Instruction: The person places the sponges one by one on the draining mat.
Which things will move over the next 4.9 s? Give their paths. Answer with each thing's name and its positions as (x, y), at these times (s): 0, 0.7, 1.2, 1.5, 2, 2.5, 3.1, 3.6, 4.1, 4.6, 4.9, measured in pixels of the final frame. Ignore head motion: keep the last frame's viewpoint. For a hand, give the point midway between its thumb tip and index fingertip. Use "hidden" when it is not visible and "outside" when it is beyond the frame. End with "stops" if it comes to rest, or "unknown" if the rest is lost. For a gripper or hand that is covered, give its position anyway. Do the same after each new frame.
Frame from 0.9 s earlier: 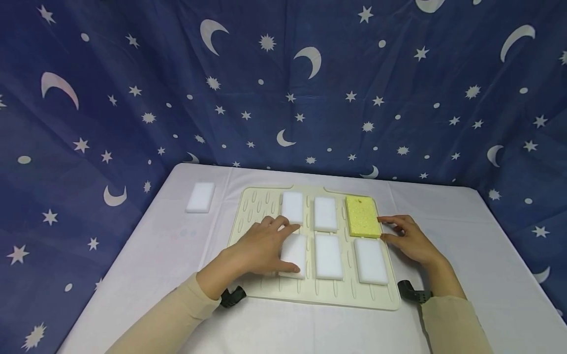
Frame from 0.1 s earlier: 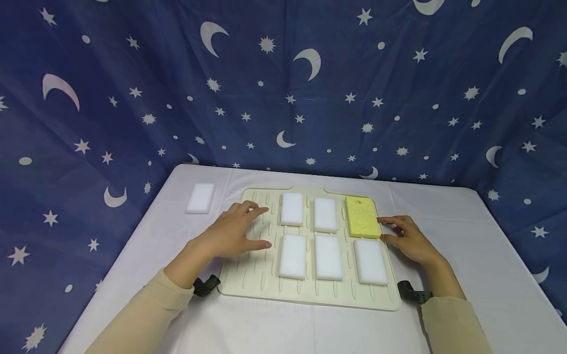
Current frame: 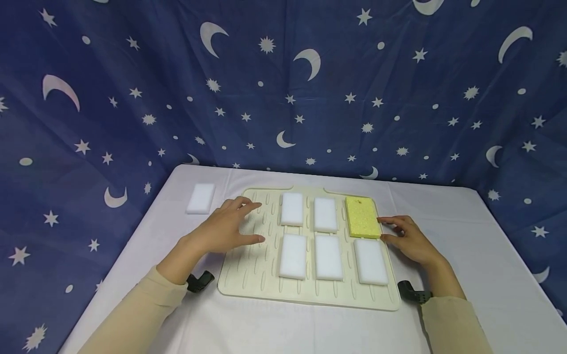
white rectangular sponge: (200, 199) (200, 199) (200, 199) (200, 199) (200, 199) (202, 198) (203, 197) (205, 198) (208, 198) (211, 201) (214, 202)
left hand: (261, 223) (226, 208) (214, 201) (213, 199) (211, 200) (210, 199) (210, 199) (212, 200) (216, 201) (219, 203) (222, 205)

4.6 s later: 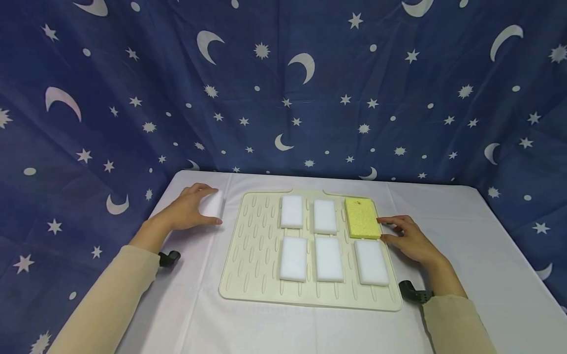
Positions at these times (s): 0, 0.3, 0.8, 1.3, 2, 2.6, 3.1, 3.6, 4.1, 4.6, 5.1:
white rectangular sponge: (210, 205) (213, 206) (220, 209) (227, 213) (236, 215) (244, 212) (252, 209) (257, 207) (262, 207) stops
left hand: (218, 206) (221, 208) (229, 212) (237, 216) (245, 218) (253, 214) (261, 211) (266, 209) (269, 209) stops

